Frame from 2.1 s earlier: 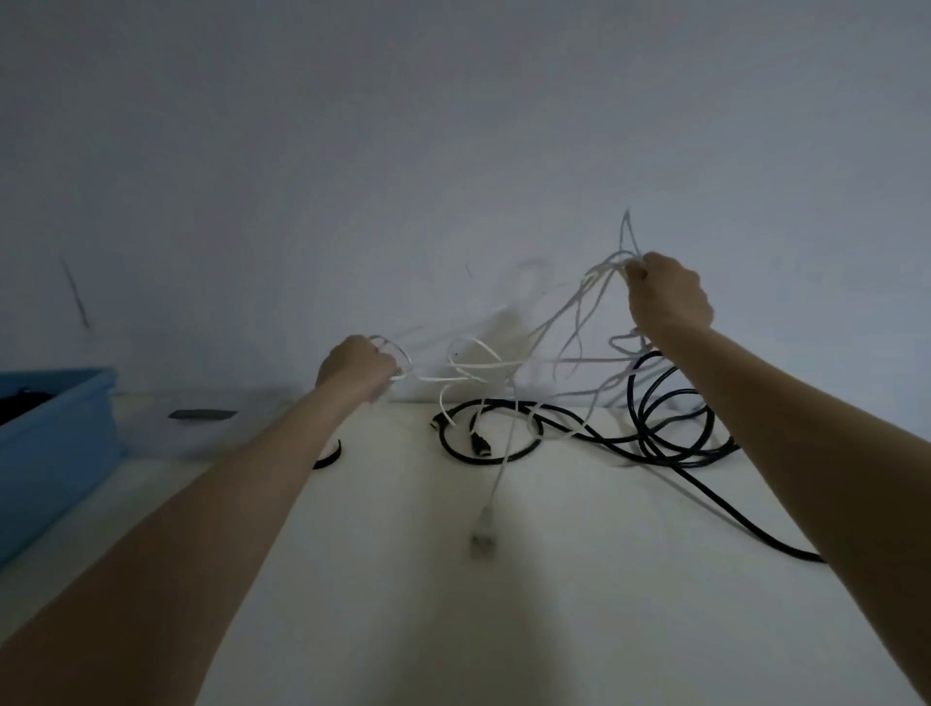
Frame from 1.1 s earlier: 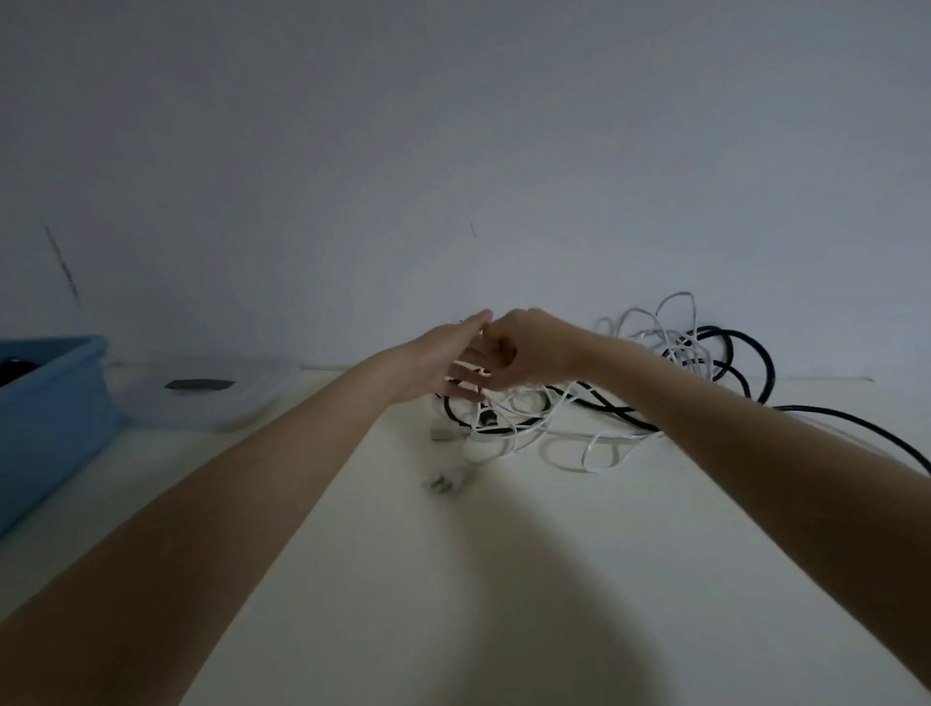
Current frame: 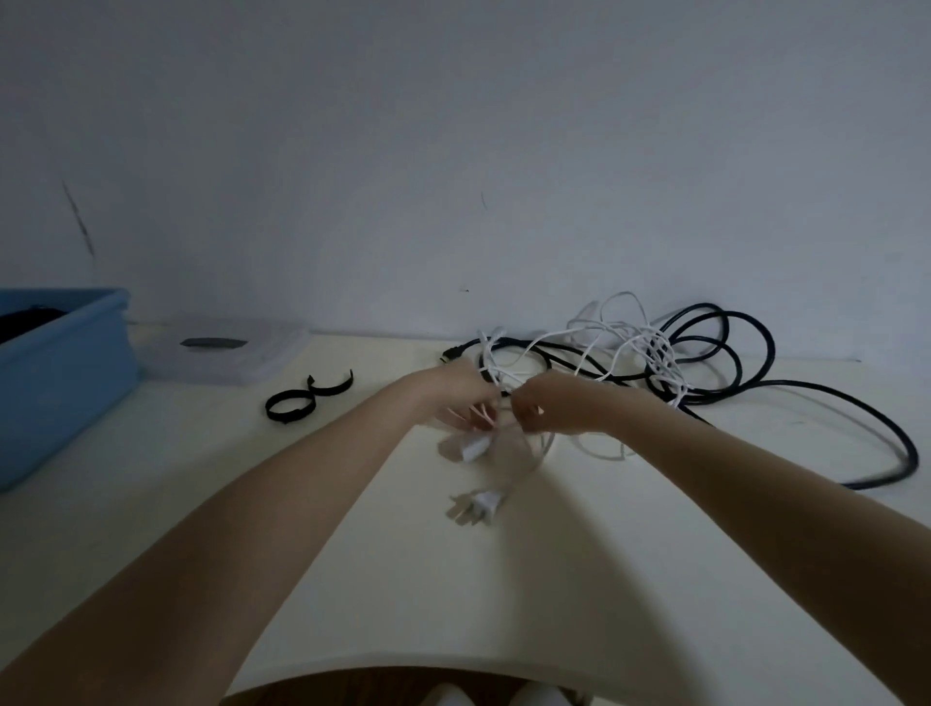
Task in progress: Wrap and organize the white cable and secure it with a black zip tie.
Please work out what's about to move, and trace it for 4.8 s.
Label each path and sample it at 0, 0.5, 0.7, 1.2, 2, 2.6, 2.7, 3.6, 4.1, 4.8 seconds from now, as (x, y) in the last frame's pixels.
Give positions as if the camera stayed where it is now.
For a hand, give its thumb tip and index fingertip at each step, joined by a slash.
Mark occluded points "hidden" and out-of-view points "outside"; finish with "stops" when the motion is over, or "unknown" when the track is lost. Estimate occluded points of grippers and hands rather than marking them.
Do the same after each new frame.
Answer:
white power cable: (575, 364) (579, 381) (561, 397) (566, 397) (614, 320) (542, 294) (539, 294) (609, 345) (565, 383) (571, 362)
left hand: (490, 402)/(495, 410) (449, 300)/(429, 311) (478, 294)/(463, 272) (437, 239)/(450, 261) (494, 166)/(472, 202) (551, 182)/(538, 226) (559, 189)/(547, 222) (532, 112)/(551, 135) (452, 85)/(449, 104) (487, 250)/(497, 299)
right hand: (523, 421)/(521, 420) (596, 210)/(585, 227) (551, 234)/(536, 248) (596, 272)/(594, 262) (608, 270)/(636, 294) (538, 174)/(534, 187) (557, 163)/(551, 177) (547, 164)/(550, 217) (538, 329)/(532, 345) (591, 264)/(614, 277)

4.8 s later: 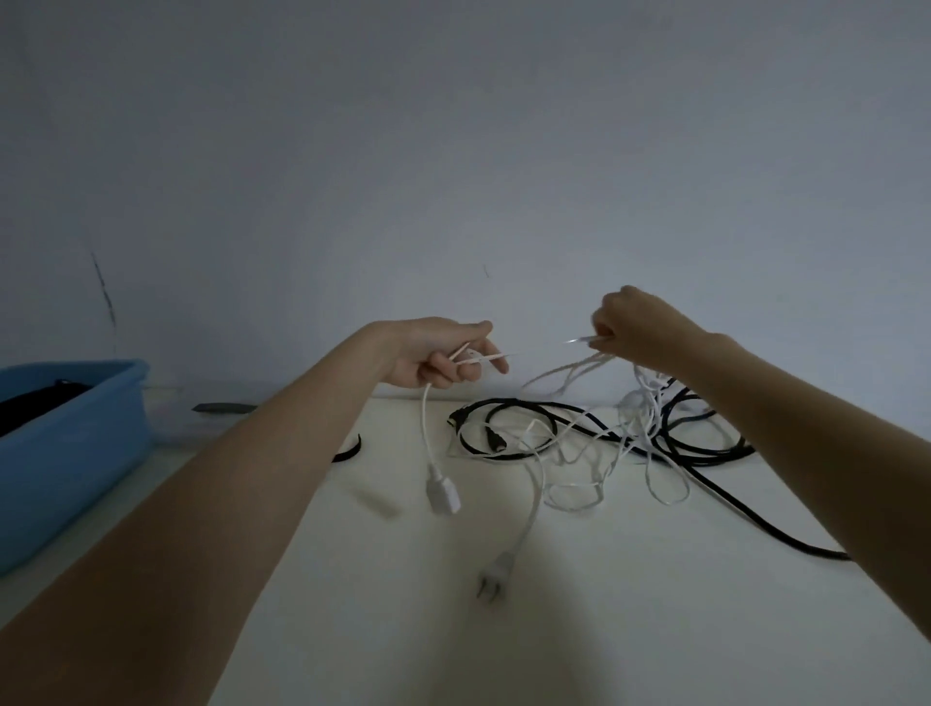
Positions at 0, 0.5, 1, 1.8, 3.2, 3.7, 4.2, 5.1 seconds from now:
white power cable: (575, 429) (555, 434) (575, 402) (611, 448) (619, 458) (611, 476) (614, 463) (570, 460)
left hand: (490, 325)/(501, 370) (557, 311)/(536, 328) (389, 212)/(412, 220) (509, 294)/(514, 311) (525, 277)/(540, 291) (486, 266)/(509, 270) (540, 322)/(554, 328) (530, 228)/(518, 208)
right hand: (589, 334)/(611, 346) (516, 361)/(523, 351) (606, 329)/(604, 339) (520, 295)/(516, 320) (557, 303)/(564, 324) (546, 348)/(546, 358) (519, 379)/(533, 388) (526, 407)/(522, 388)

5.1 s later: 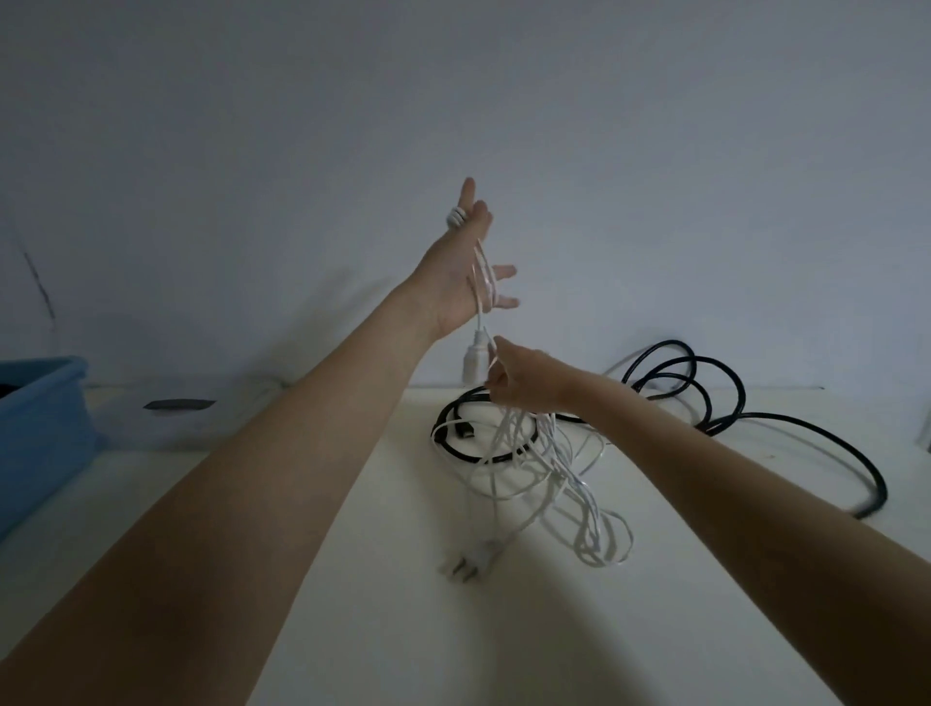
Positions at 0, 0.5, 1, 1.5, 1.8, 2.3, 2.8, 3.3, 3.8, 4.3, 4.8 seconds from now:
white power cable: (535, 444) (557, 411) (524, 339) (496, 374) (518, 369) (540, 386) (537, 397) (541, 383) (503, 350) (523, 376) (493, 362)
left hand: (486, 204)/(475, 183) (473, 349)/(472, 357) (427, 277)/(422, 313) (481, 129)/(480, 160) outside (466, 187)/(454, 205) (495, 195)/(531, 202) (487, 293)/(488, 314) (546, 254)/(593, 276) (419, 165)/(394, 159) (480, 284)/(507, 330)
right hand: (491, 392)/(488, 372) (569, 312)/(559, 331) (565, 271)/(574, 266) (496, 326)/(502, 332) (561, 350)/(555, 353) (481, 317)/(479, 288) (484, 301)/(506, 356) (494, 322)/(489, 341) (494, 327)/(487, 330) (549, 362)/(533, 371) (481, 306)/(497, 304)

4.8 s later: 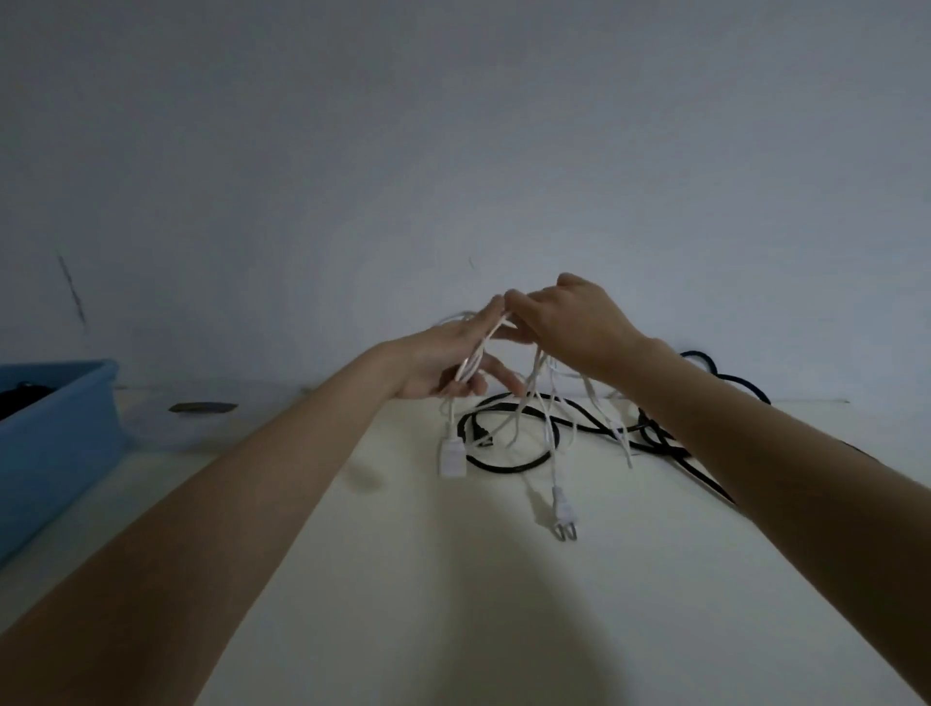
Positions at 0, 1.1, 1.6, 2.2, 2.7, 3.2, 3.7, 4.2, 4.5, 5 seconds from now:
white power cable: (516, 371) (517, 358) (520, 336) (524, 302) (512, 368) (463, 353) (434, 372) (443, 326) (430, 328) (473, 346)
left hand: (506, 294)/(530, 340) (509, 347)/(497, 353) (470, 321)/(470, 335) (387, 303)/(397, 311) (550, 325)/(551, 339) (478, 298)/(490, 316) (448, 326)/(442, 353) (441, 272)/(449, 295) (426, 278)/(428, 301) (488, 283)/(497, 309)
right hand: (505, 316)/(520, 314) (512, 328)/(525, 359) (558, 306)/(585, 334) (673, 265)/(659, 275) (532, 243)/(520, 257) (544, 468)/(537, 465) (583, 373)/(598, 369) (584, 402)/(614, 418) (582, 370)/(594, 376) (545, 355)/(531, 347)

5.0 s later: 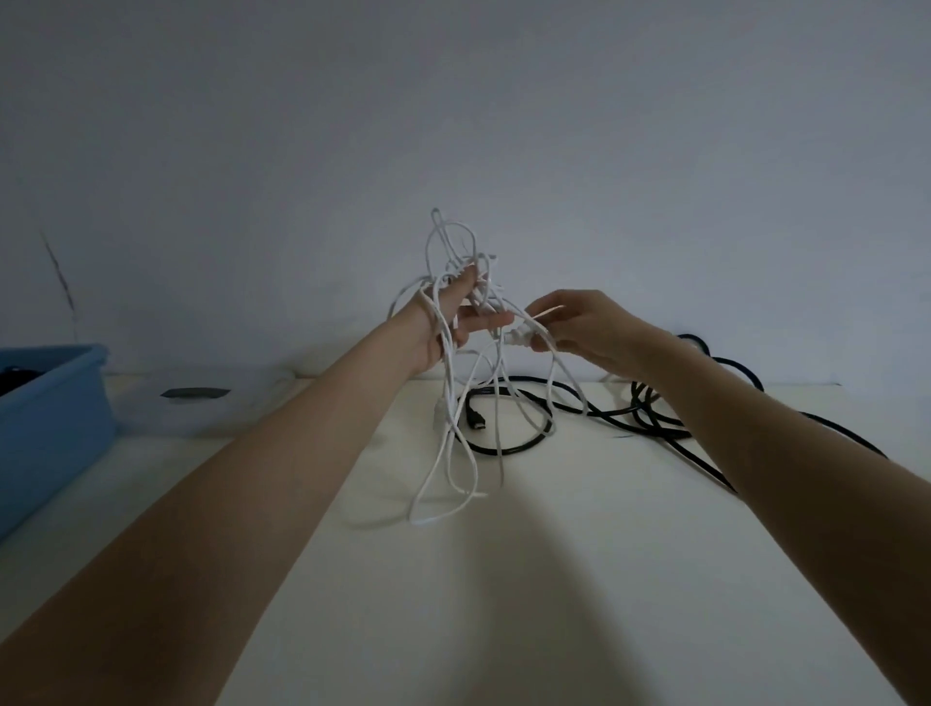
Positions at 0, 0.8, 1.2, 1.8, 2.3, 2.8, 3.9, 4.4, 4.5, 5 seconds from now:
white power cable: (465, 328) (464, 338) (469, 349) (442, 311) (438, 308) (476, 329) (500, 329) (525, 339) (527, 339) (501, 319)
left hand: (480, 264)/(489, 290) (471, 284)/(470, 314) (471, 293)/(473, 310) (427, 289)/(433, 308) (431, 265)/(439, 282) (452, 286)/(451, 308) (455, 262)/(474, 282) (473, 307)/(482, 305) (480, 333)/(490, 322) (519, 316)/(511, 321)
right hand: (537, 336)/(523, 328) (513, 349)/(498, 318) (499, 364)/(485, 353) (528, 260)/(524, 249) (596, 363)/(566, 366) (561, 302)/(562, 311) (540, 325)/(537, 322) (588, 324)/(584, 315) (591, 324)/(572, 325) (538, 313)/(515, 320)

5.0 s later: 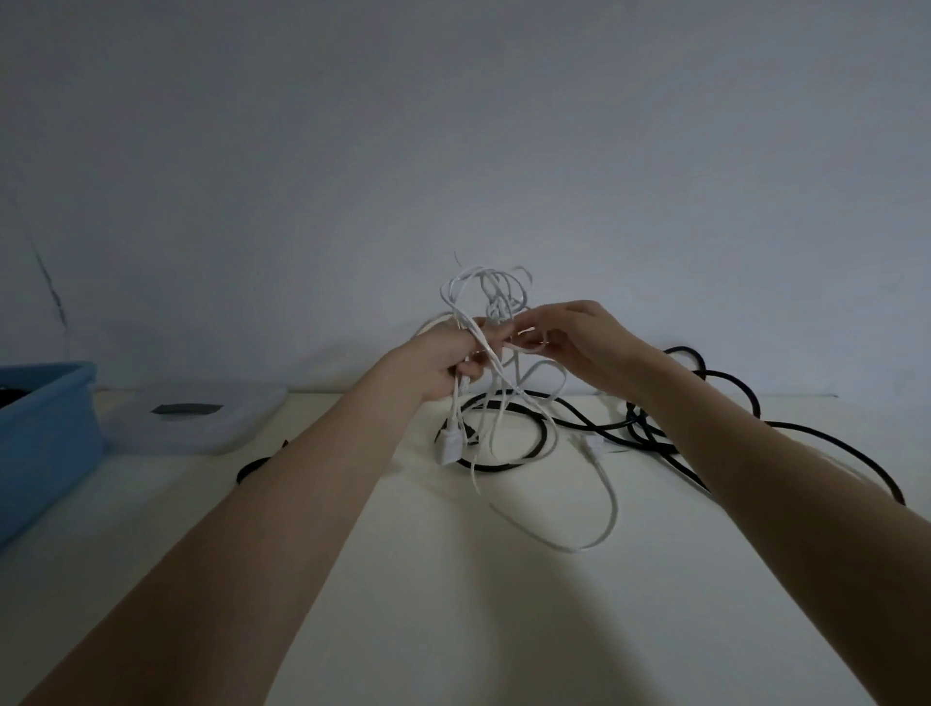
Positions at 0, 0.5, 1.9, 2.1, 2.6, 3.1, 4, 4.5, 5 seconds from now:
white power cable: (492, 335) (469, 322) (464, 384) (464, 386) (465, 409) (471, 422) (448, 376) (467, 356) (482, 357)
left hand: (510, 332)/(502, 337) (466, 350)/(456, 354) (443, 409)/(435, 416) (441, 406)/(430, 411) (446, 436)/(442, 433) (454, 452)/(443, 455) (451, 369)/(437, 375) (460, 333)/(451, 353) (479, 335)/(467, 346)
right hand: (529, 328)/(506, 336) (573, 255)/(582, 263) (579, 217)/(568, 238) (597, 303)/(601, 318) (525, 405)/(518, 380) (531, 423)/(544, 426) (602, 399)/(585, 417) (523, 327)/(530, 359) (523, 341)/(533, 371)

